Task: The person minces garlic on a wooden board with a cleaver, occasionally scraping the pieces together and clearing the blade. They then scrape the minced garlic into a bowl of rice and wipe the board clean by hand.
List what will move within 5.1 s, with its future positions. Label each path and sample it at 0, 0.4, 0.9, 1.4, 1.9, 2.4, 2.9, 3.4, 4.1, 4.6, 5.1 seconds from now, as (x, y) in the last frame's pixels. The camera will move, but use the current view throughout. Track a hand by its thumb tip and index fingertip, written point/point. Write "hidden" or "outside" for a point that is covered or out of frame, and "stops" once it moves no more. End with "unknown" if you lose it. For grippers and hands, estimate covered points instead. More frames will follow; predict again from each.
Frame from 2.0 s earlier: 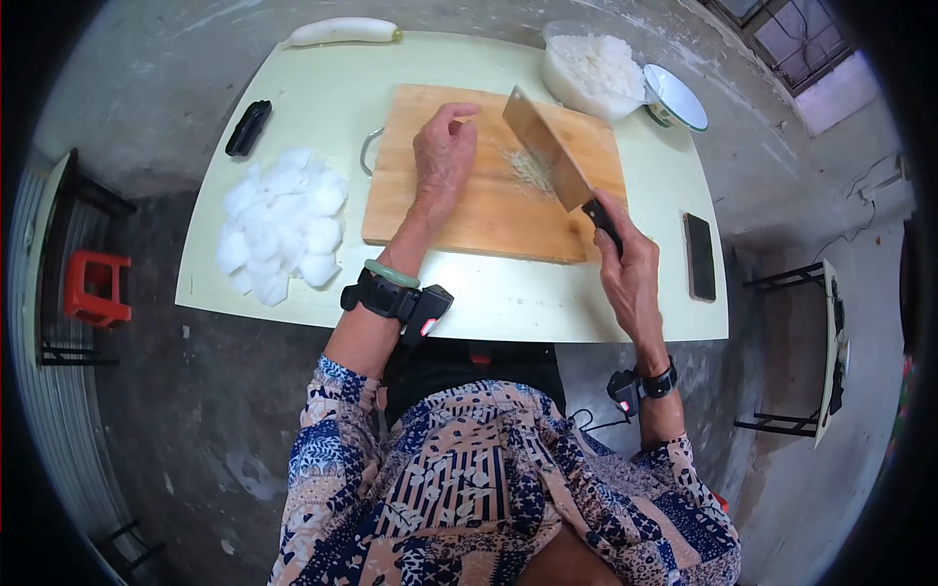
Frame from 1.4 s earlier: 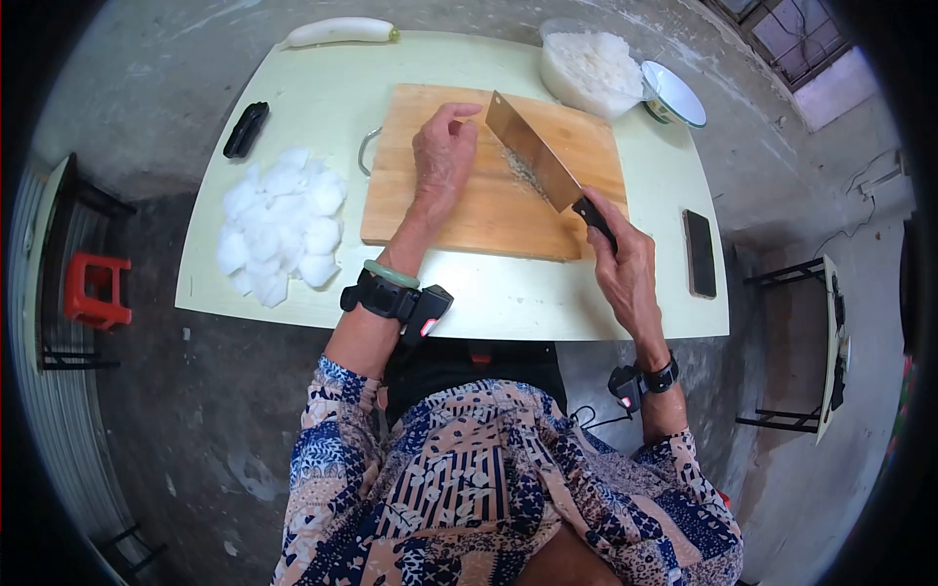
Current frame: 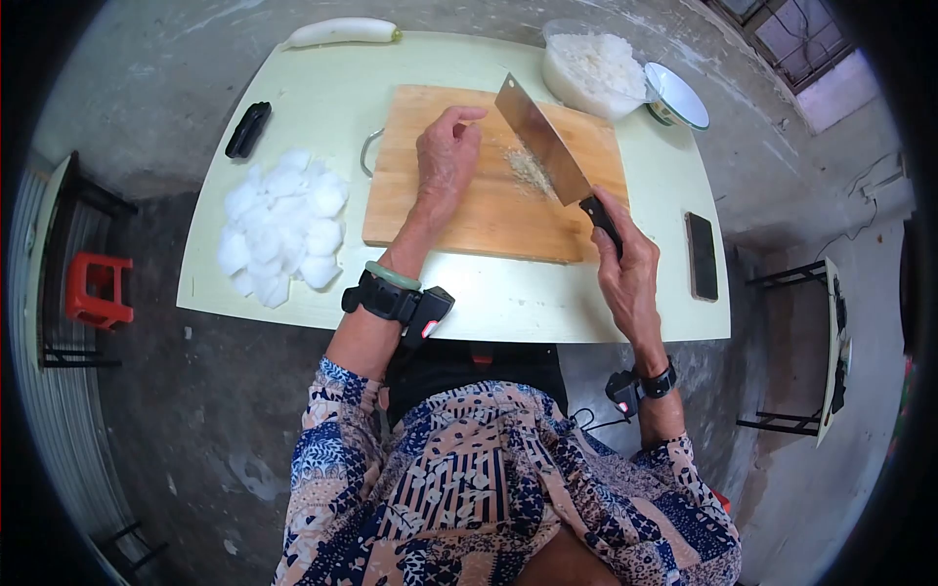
steel cleaver with black handle: (550, 146) (547, 156) (602, 146) (608, 147) (604, 199) (591, 183) (568, 147) (538, 78) (607, 124) (573, 182) (593, 202)
pile of minced garlic: (528, 168) (528, 168) (528, 168) (528, 168) (528, 168) (528, 168) (528, 168) (528, 168) (547, 188) (539, 185) (539, 186)
left hand: (473, 130)/(479, 115) (480, 122)/(483, 118) (564, 179)/(575, 146) (587, 220)/(596, 187) (561, 174)/(564, 146) (508, 124)/(506, 103) (441, 90)/(524, 101) (449, 94)/(528, 112) (540, 182)/(554, 170) (529, 163)/(531, 154) (529, 162)/(525, 158)
right hand: (601, 233)/(598, 190) (599, 236)/(596, 196) (635, 220)/(634, 190) (644, 226)/(639, 194) (655, 274)/(644, 241) (651, 262)/(637, 233) (635, 223)/(620, 197) (603, 156)/(589, 133) (652, 191)/(647, 172) (622, 239)/(628, 216) (623, 268)/(632, 233)

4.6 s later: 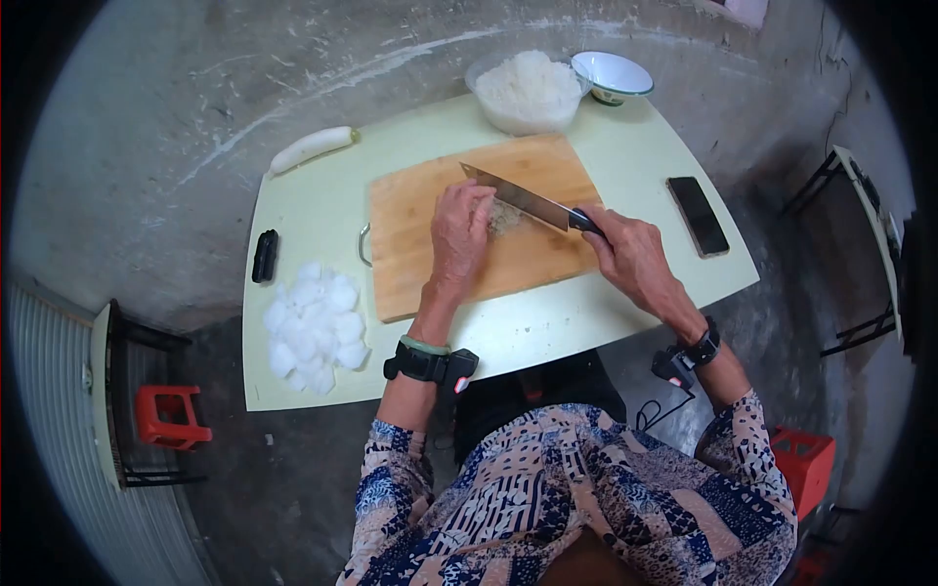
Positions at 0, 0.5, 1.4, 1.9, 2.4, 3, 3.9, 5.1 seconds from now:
steel cleaver with black handle: (528, 202) (558, 210) (604, 233) (462, 286) (520, 255) (461, 253) (442, 207) (436, 148)
left hand: (488, 202)/(488, 193) (488, 201)/(485, 199) (476, 187)/(472, 176) (364, 179)/(371, 160) (386, 211)/(390, 192) (345, 274)/(345, 251) (333, 295)/(335, 271) (390, 217)/(390, 201)
right hand: (594, 232)/(590, 209) (613, 257)/(604, 222) (636, 311)/(638, 272) (535, 316)/(521, 293) (599, 287)/(585, 264) (537, 280)/(519, 256) (502, 237)/(488, 223) (502, 145)/(483, 132)

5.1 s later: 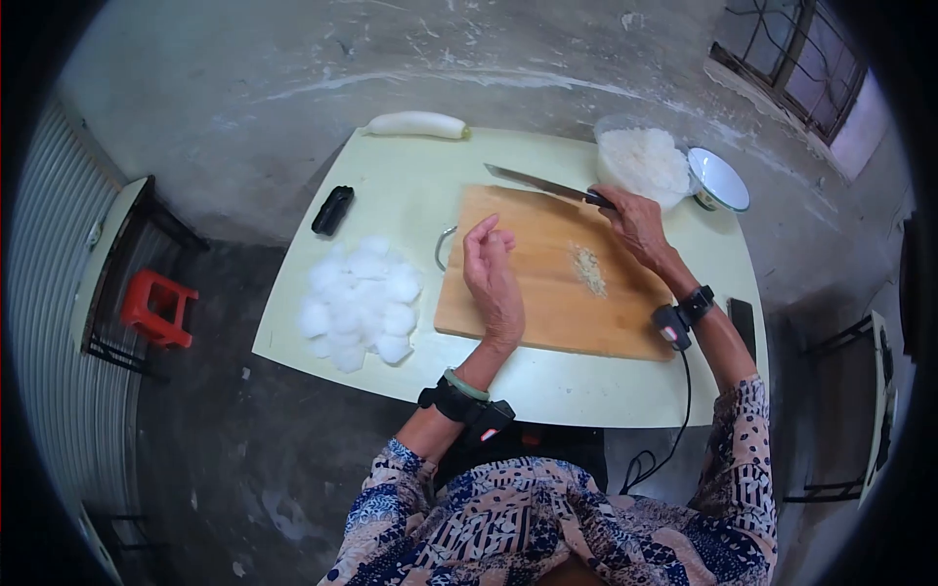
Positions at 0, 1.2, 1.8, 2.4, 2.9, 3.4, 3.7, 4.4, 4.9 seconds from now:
steel cleaver with black handle: (548, 186) (595, 259) (618, 247) (620, 230) (641, 247) (622, 253) (554, 274) (518, 262) (620, 249)
left hand: (493, 233)/(497, 217) (435, 227)/(441, 210) (561, 256)/(567, 241) (571, 268)/(577, 248) (511, 238)/(510, 222) (519, 207)/(520, 185) (448, 200)/(439, 176) (447, 217)/(437, 196) (449, 226)/(443, 207)
right hand: (607, 211)/(595, 192) (658, 255)/(643, 241) (671, 295)/(664, 263) (661, 297)/(658, 255) (676, 308)/(668, 266) (668, 314)/(657, 272) (609, 332)/(598, 288) (568, 312)/(558, 270) (653, 316)/(654, 274)

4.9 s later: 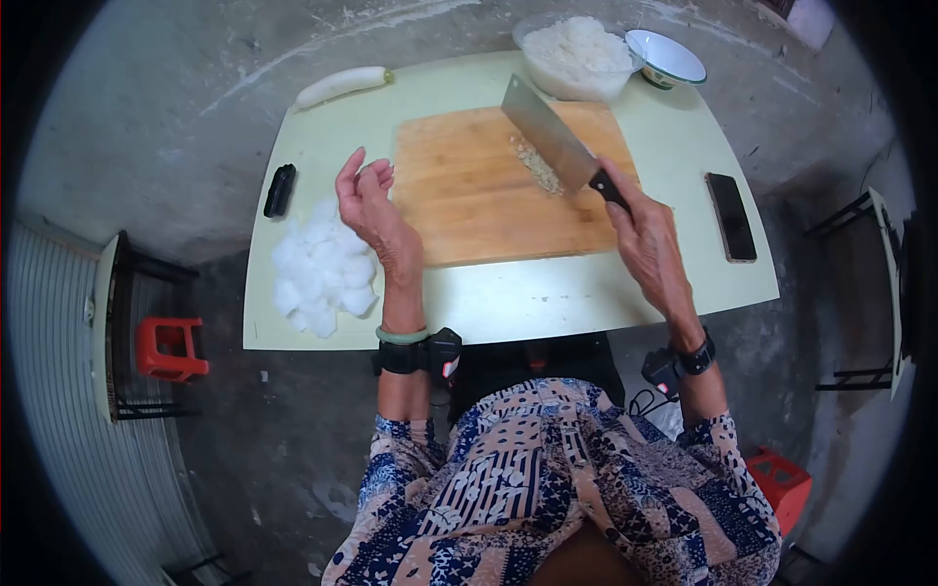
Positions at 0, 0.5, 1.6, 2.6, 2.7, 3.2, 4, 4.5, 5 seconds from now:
steel cleaver with black handle: (555, 141) (562, 137) (544, 153) (556, 150) (553, 162) (556, 158) (539, 161) (548, 159) (559, 162)
left hand: (368, 169)/(359, 152) (455, 121)/(447, 108) (460, 138)/(462, 123) (460, 136)/(464, 127) (458, 136)/(462, 126) (457, 137)/(460, 127) (453, 135)/(457, 126) (456, 134)/(461, 125) (459, 135)/(465, 127)
right hand: (613, 207)/(602, 160) (626, 206)/(610, 153) (617, 216)/(594, 168) (623, 231)/(604, 182) (625, 234)/(605, 184) (627, 227)/(609, 178) (614, 239)/(592, 188) (618, 240)/(601, 188) (625, 234)/(609, 185)

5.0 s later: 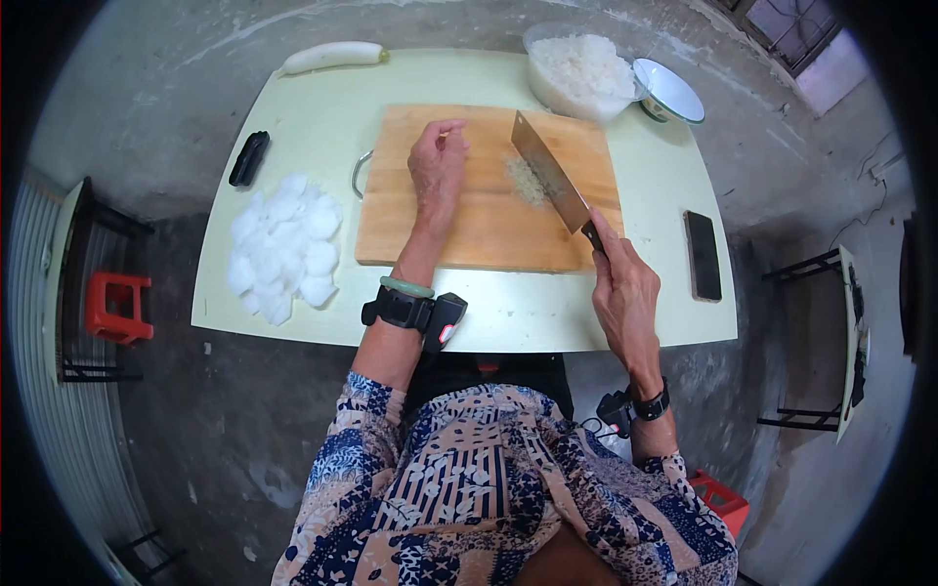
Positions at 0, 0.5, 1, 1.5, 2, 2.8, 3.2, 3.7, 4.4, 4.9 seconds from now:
steel cleaver with black handle: (554, 177) (567, 164) (569, 223) (587, 192) (568, 174) (593, 130) (582, 169) (535, 157) (508, 170) (519, 159)
pile of minced garlic: (525, 180) (525, 180) (525, 180) (525, 180) (525, 180) (535, 184) (537, 187) (551, 182) stops
left hand: (455, 130)/(462, 123) (496, 145)/(500, 125) (432, 111)/(480, 95) (500, 150)/(531, 137) (473, 120)/(502, 122) (535, 167)/(539, 151) (527, 169)/(538, 145) (551, 192)/(537, 170) (492, 192)/(494, 175) (500, 187)/(496, 163)
right hand: (605, 256)/(600, 208) (609, 250)/(611, 201) (612, 310)/(619, 262) (611, 301)/(621, 249) (622, 257)/(614, 224) (624, 212)/(636, 178) (612, 248)/(618, 207) (559, 254)/(572, 223) (600, 200)/(605, 188) (604, 197)/(607, 188)

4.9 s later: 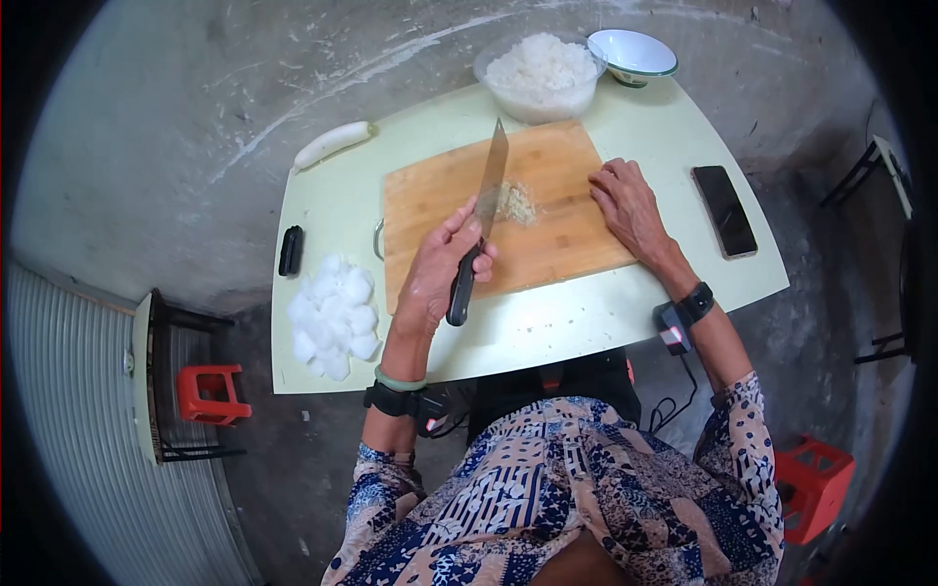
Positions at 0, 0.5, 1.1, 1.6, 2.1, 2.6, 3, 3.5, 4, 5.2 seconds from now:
steel cleaver with black handle: (490, 189) (484, 171) (498, 189) (505, 192) (503, 181) (531, 200) (516, 191) (507, 186) (496, 182) (486, 180)
left hand: (475, 223)/(475, 199) (471, 205)/(469, 183) (485, 222)/(484, 199) (491, 228)/(489, 204) (492, 223)/(488, 198) (518, 240)/(512, 213) (507, 229)/(500, 203) (499, 224)/(494, 201) (484, 217)/(484, 192) (478, 216)/(478, 192)

